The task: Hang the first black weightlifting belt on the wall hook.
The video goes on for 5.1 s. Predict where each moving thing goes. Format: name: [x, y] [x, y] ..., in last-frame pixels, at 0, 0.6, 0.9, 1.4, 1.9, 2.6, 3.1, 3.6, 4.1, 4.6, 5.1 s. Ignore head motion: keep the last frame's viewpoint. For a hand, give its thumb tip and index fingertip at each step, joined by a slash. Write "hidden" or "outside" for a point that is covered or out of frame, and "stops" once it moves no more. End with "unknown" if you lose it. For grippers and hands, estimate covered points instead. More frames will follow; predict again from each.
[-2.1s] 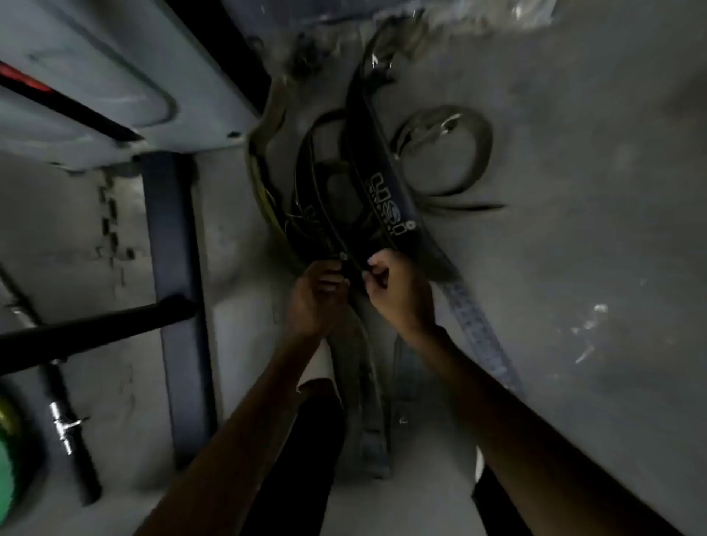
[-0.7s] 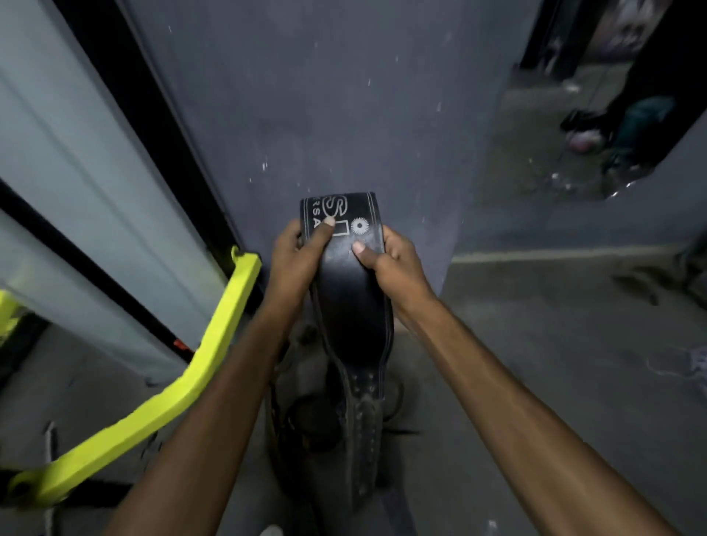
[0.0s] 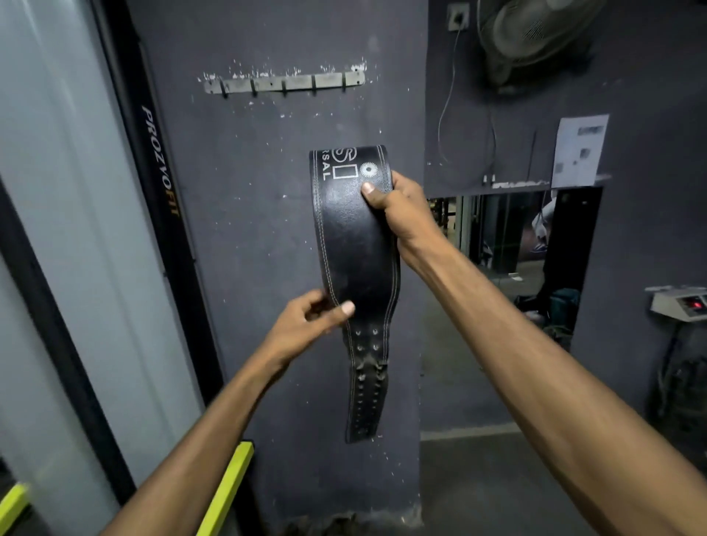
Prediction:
black USI leather weightlifting belt: [356, 243] [326, 217] [311, 213] [304, 238] [323, 277] [339, 363] [337, 329] [334, 279] [341, 253] [354, 213] [348, 224]
left hand: [355, 304]/[349, 302] [305, 127]/[302, 130] [289, 126]/[293, 125] [262, 119]/[268, 134] [281, 130]/[271, 137] [296, 154]/[295, 159] [303, 146]/[301, 148] [292, 193]/[310, 187] [320, 125]/[326, 140] [339, 84]/[329, 82] [340, 100]/[331, 97]
right hand: [365, 194]/[358, 183] [325, 266]/[322, 241] [326, 123]/[316, 164] [305, 155]/[298, 144] [303, 111]/[313, 118] [324, 131]/[329, 140] [315, 147]/[320, 173] [314, 132]/[318, 145] [331, 132]/[337, 148] [349, 91]/[359, 82] [352, 112]/[360, 101]

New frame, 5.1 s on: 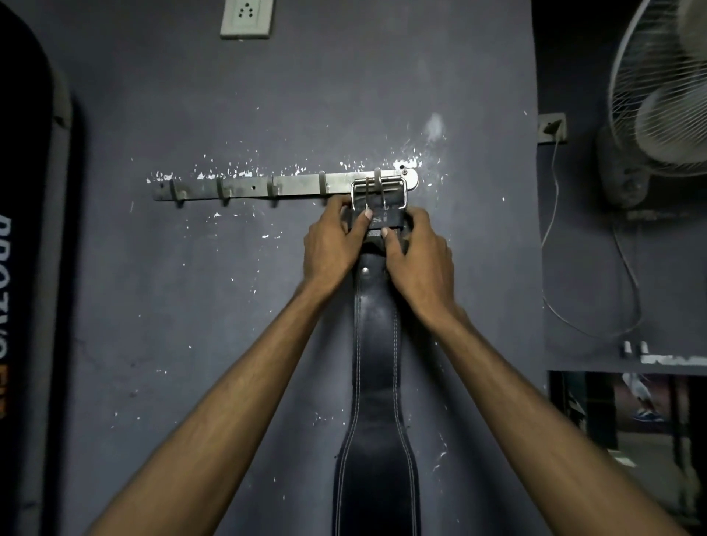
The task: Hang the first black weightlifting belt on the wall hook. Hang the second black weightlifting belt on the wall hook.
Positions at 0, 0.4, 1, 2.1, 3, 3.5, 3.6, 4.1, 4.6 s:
black USI leather weightlifting belt: [377, 420] [342, 208] stops
left hand: [367, 208]/[352, 204] [347, 300]/[325, 274] outside unknown
right hand: [388, 229]/[405, 211] [371, 317]/[401, 296] outside unknown

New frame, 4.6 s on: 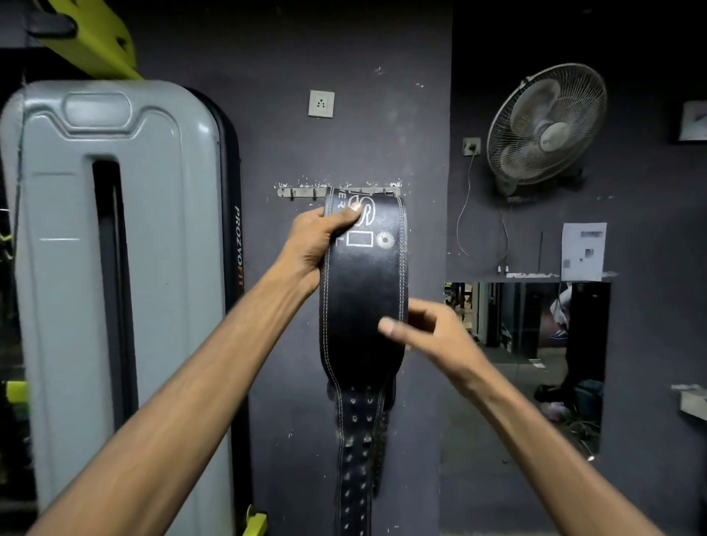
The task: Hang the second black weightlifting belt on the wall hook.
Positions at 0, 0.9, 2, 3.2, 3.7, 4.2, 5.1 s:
black USI leather weightlifting belt: [363, 282] [386, 350] [379, 402] [409, 372] [379, 330] [358, 296] [360, 338]
left hand: [362, 216]/[360, 219] [366, 234]/[367, 223] [362, 210]/[368, 221] [386, 252]/[382, 271] [367, 237]/[357, 233] [358, 203]/[359, 202] [351, 238]/[346, 228]
right hand: [378, 327]/[379, 325] [389, 189]/[382, 212] [387, 260]/[387, 255] [409, 257]/[406, 268] [383, 238]/[389, 231] [372, 206]/[376, 205] [369, 234]/[376, 227]

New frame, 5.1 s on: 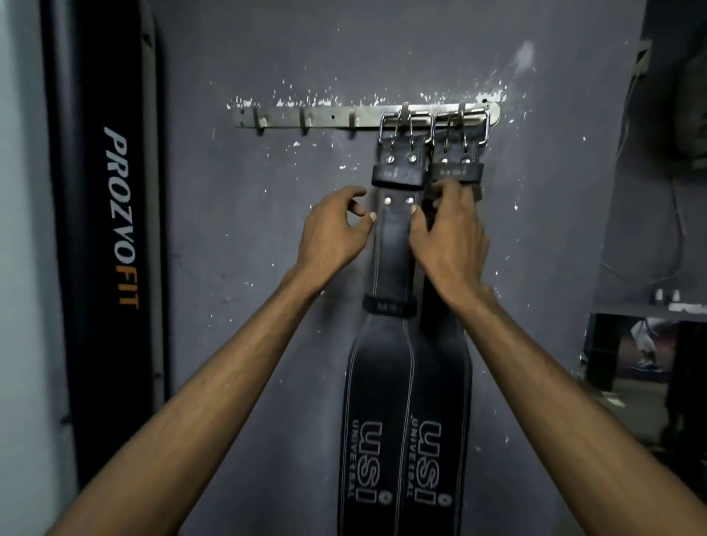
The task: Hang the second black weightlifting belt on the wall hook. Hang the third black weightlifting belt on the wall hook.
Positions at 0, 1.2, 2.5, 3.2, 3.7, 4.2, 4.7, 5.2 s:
left hand: [373, 213]/[364, 188] outside outside outside unknown
right hand: [417, 205]/[436, 189] outside outside outside unknown

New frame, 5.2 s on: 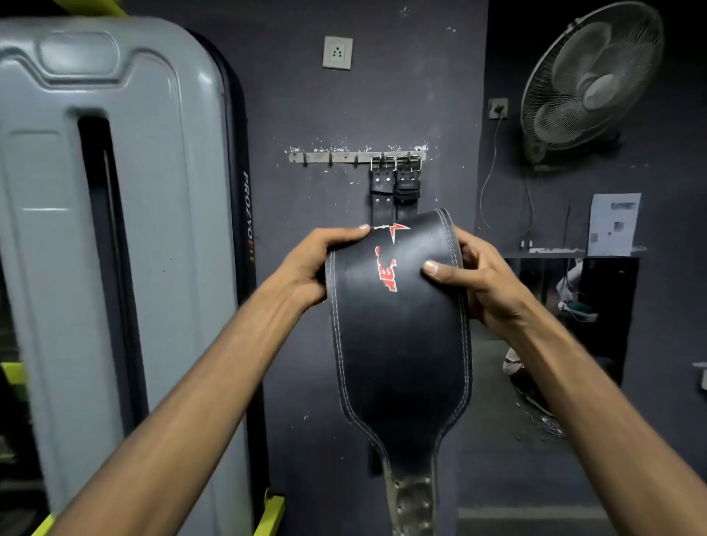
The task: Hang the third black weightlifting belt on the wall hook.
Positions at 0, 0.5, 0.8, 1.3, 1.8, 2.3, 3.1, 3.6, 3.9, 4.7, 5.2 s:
wide black weightlifting belt with red logo: [398, 309] [396, 333] [388, 361] [400, 401] [424, 412] [403, 389] [349, 327] [349, 281] [347, 281] [352, 324] [352, 324]
left hand: [371, 234]/[382, 241] [383, 258]/[378, 258] [375, 217]/[366, 213] [381, 228]/[394, 245] [431, 266]/[434, 260] [382, 222]/[391, 233] [354, 208]/[352, 219] [352, 165]/[342, 156] [352, 166]/[344, 155] [344, 257]/[340, 249] [325, 400]/[327, 391]
right hand: [424, 272]/[416, 250] [420, 240]/[418, 228] [414, 254]/[409, 235] [412, 257]/[411, 251] [430, 223]/[423, 238] [400, 252]/[408, 270] [370, 213]/[378, 208] [363, 171]/[371, 157] [364, 174]/[363, 173] [355, 249]/[353, 241] [353, 384]/[350, 380]

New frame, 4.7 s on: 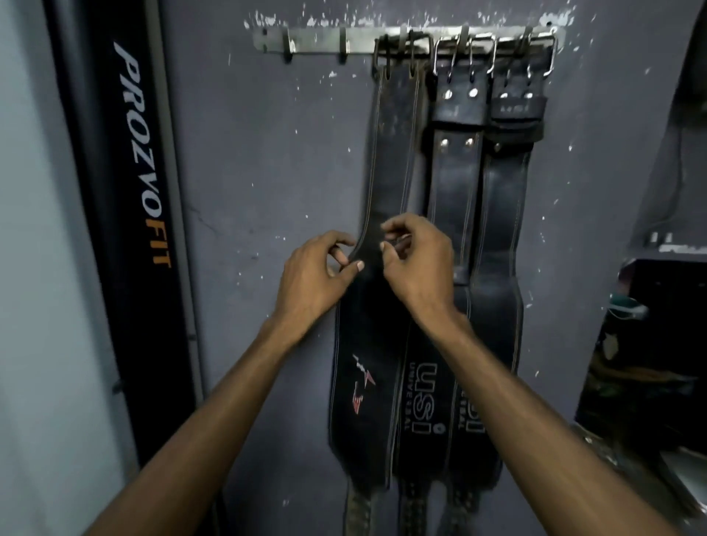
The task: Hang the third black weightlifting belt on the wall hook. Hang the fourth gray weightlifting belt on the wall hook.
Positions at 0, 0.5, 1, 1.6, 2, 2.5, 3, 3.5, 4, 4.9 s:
left hand: [362, 263]/[354, 243] [310, 531]/[315, 510] outside outside outside outside outside unknown
right hand: [387, 246]/[384, 229] [365, 500]/[360, 490] outside outside outside outside outside unknown

